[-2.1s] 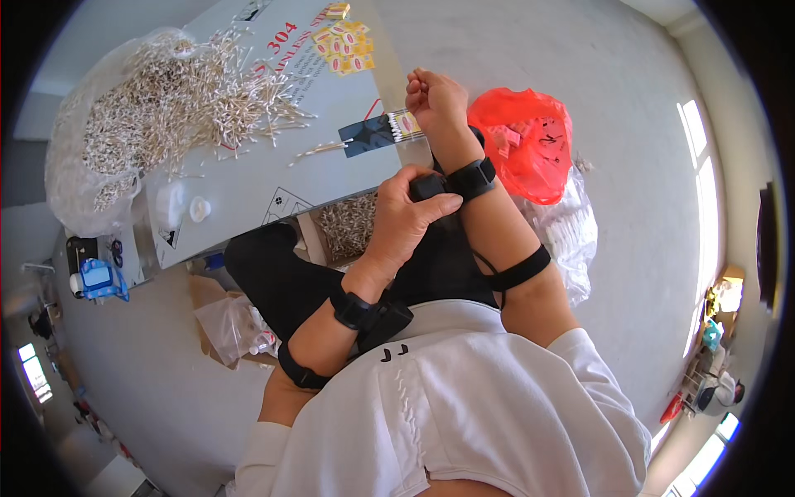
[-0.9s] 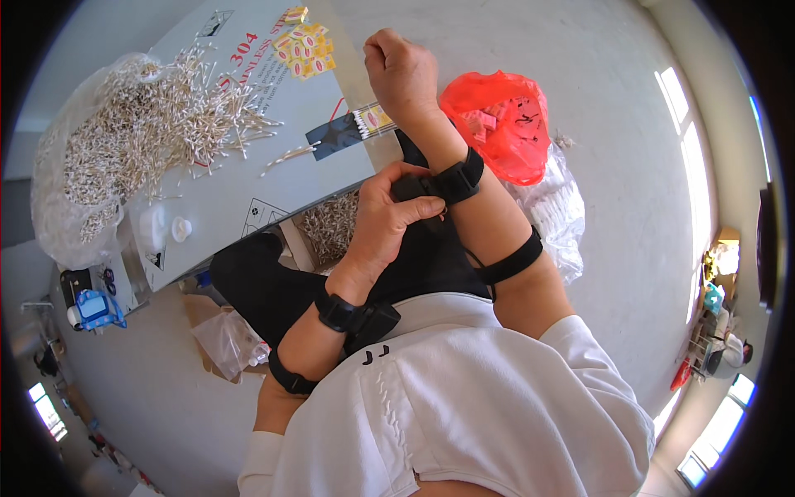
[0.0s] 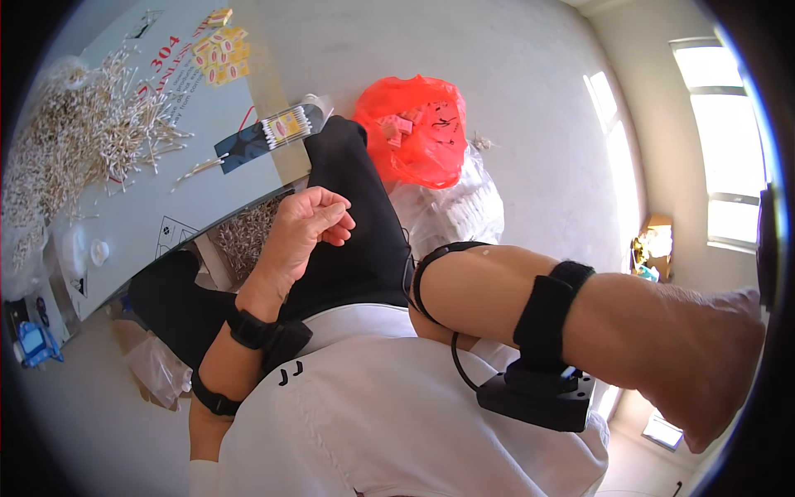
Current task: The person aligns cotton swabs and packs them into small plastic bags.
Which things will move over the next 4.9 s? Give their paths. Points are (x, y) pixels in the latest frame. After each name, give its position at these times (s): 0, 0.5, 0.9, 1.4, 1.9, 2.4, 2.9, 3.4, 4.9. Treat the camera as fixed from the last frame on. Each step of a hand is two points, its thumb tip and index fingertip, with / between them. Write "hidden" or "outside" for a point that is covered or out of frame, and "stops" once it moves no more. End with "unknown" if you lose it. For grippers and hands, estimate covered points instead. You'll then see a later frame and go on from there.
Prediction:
left hand: (345, 203)/(350, 209) (334, 200)/(340, 205) (353, 225)/(359, 216) (447, 295)/(448, 294) (434, 265)/(414, 262) (420, 238)/(408, 236) (436, 228)/(438, 216) (270, 211)/(269, 209) (199, 181)/(198, 175)
right hand: (714, 111)/(717, 137) outside/(553, 22) (346, 7)/(358, 11) (349, 25)/(346, 26) (357, 50)/(360, 55) (332, 75)/(331, 77) (246, 145)/(245, 146) (276, 92)/(279, 101) (236, 171)/(231, 163)

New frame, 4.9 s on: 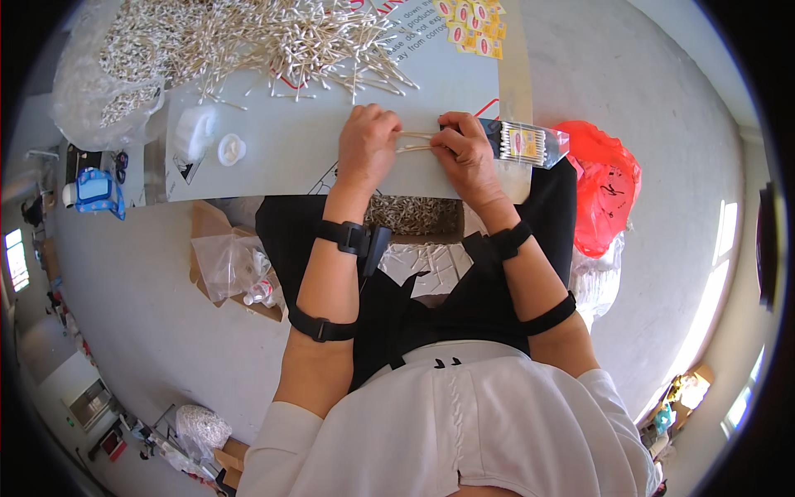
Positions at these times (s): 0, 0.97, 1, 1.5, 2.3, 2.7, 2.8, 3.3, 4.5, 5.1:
left hand: (389, 133)/(392, 128) (363, 93)/(354, 82) (366, 93)/(358, 83) (375, 91)/(373, 73) (393, 103)/(402, 99) (392, 127)/(396, 119) (394, 126)/(395, 120) (405, 127)/(398, 125) (418, 198)/(419, 196) (398, 108)/(395, 103)
right hand: (440, 148)/(439, 138) (398, 94)/(408, 72) (397, 91)/(405, 72) (445, 111)/(448, 110) (439, 128)/(442, 124) (442, 133)/(443, 126) (441, 128)/(444, 125) (440, 123)/(443, 123) (461, 124)/(461, 112) (441, 158)/(444, 147)

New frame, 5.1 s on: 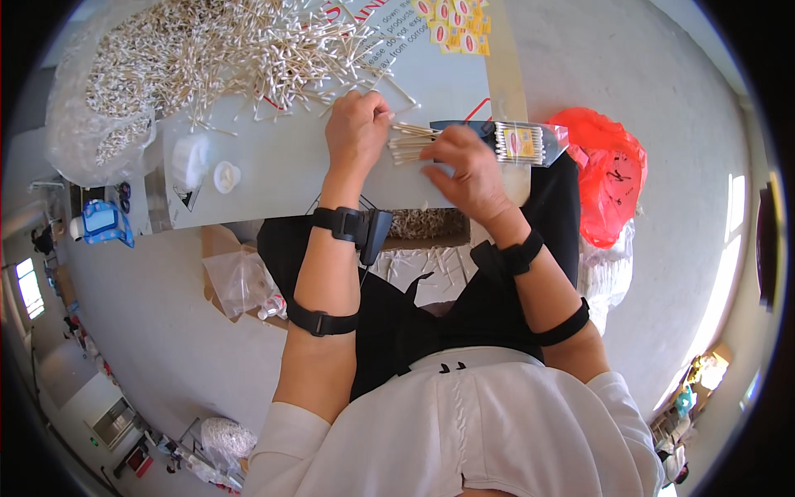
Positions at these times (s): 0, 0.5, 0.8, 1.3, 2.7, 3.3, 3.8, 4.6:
left hand: (386, 117)/(382, 113) (401, 116)/(400, 113) (427, 156)/(422, 117) (431, 150)/(405, 102) (374, 121)/(376, 107) (375, 119)/(376, 114) (382, 107)/(386, 102) (393, 89)/(402, 80)
right hand: (434, 166)/(436, 155) (442, 155)/(453, 150) (458, 143)/(459, 134) (469, 111)/(459, 93) (458, 126)/(456, 113) (446, 137)/(448, 125) (459, 126)/(454, 117) (464, 98)/(452, 81)

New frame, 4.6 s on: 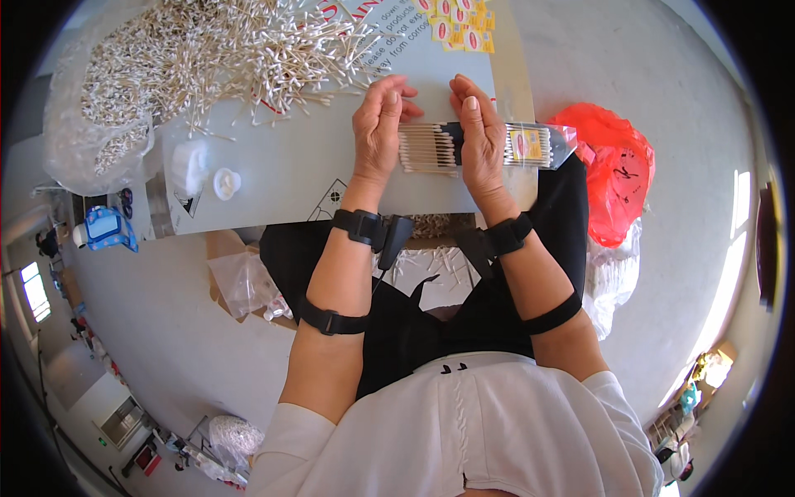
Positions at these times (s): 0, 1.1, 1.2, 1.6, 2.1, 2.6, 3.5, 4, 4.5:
left hand: (395, 89)/(404, 79) (423, 171)/(421, 168) (423, 171)/(420, 169) (419, 174)/(418, 174) (409, 144)/(390, 115) (404, 120)/(392, 95) (402, 121)/(394, 97) (453, 168)/(437, 118) (440, 178)/(417, 119)
right hand: (469, 97)/(456, 79) (484, 114)/(466, 96) (483, 113)/(465, 97) (482, 114)/(464, 99) (478, 120)/(464, 101) (444, 107)/(443, 91) (457, 110)/(448, 92) (490, 108)/(468, 93) (490, 135)/(477, 113)

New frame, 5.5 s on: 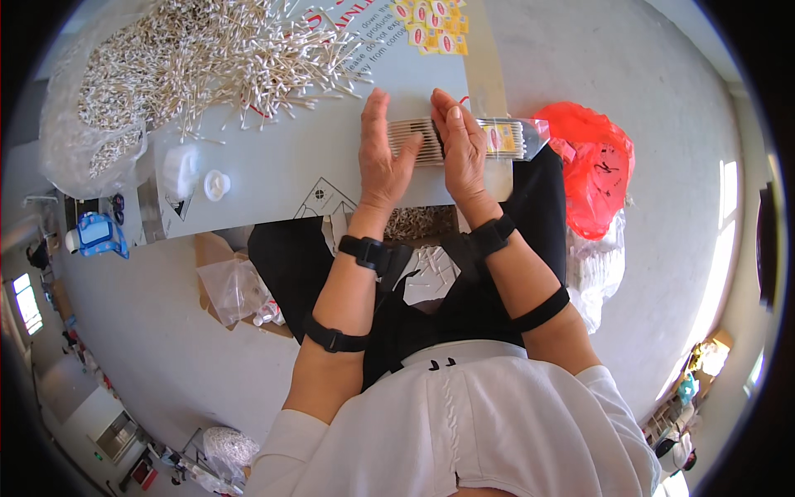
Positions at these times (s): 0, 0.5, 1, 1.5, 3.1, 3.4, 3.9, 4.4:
left hand: (418, 134)/(383, 94) (430, 165)/(402, 111) (432, 163)/(403, 117) unknown
right hand: (455, 107)/(439, 92) (455, 130)/(452, 121) (455, 121)/(452, 119) (487, 98)/(482, 98) (446, 142)/(443, 135) stops

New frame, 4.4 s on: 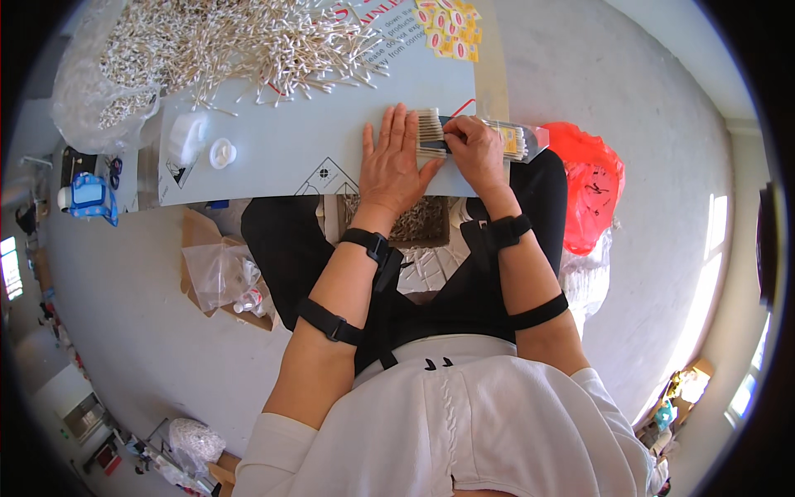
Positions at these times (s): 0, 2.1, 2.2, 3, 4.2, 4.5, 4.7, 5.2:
bunch of cotton swabs: (421, 132) (422, 133) (422, 133) (421, 134) (422, 139) (423, 139) (426, 135) (451, 134)
single cotton swab: hidden hidden hidden (423, 111) (418, 85) stops
right hand: (448, 136)/(449, 130) (448, 135)/(443, 129) (448, 133)/(444, 127) (447, 125)/(442, 117) (440, 86)/(439, 84) (449, 127)/(445, 113) (445, 122)/(441, 106) (474, 116)/(470, 102)

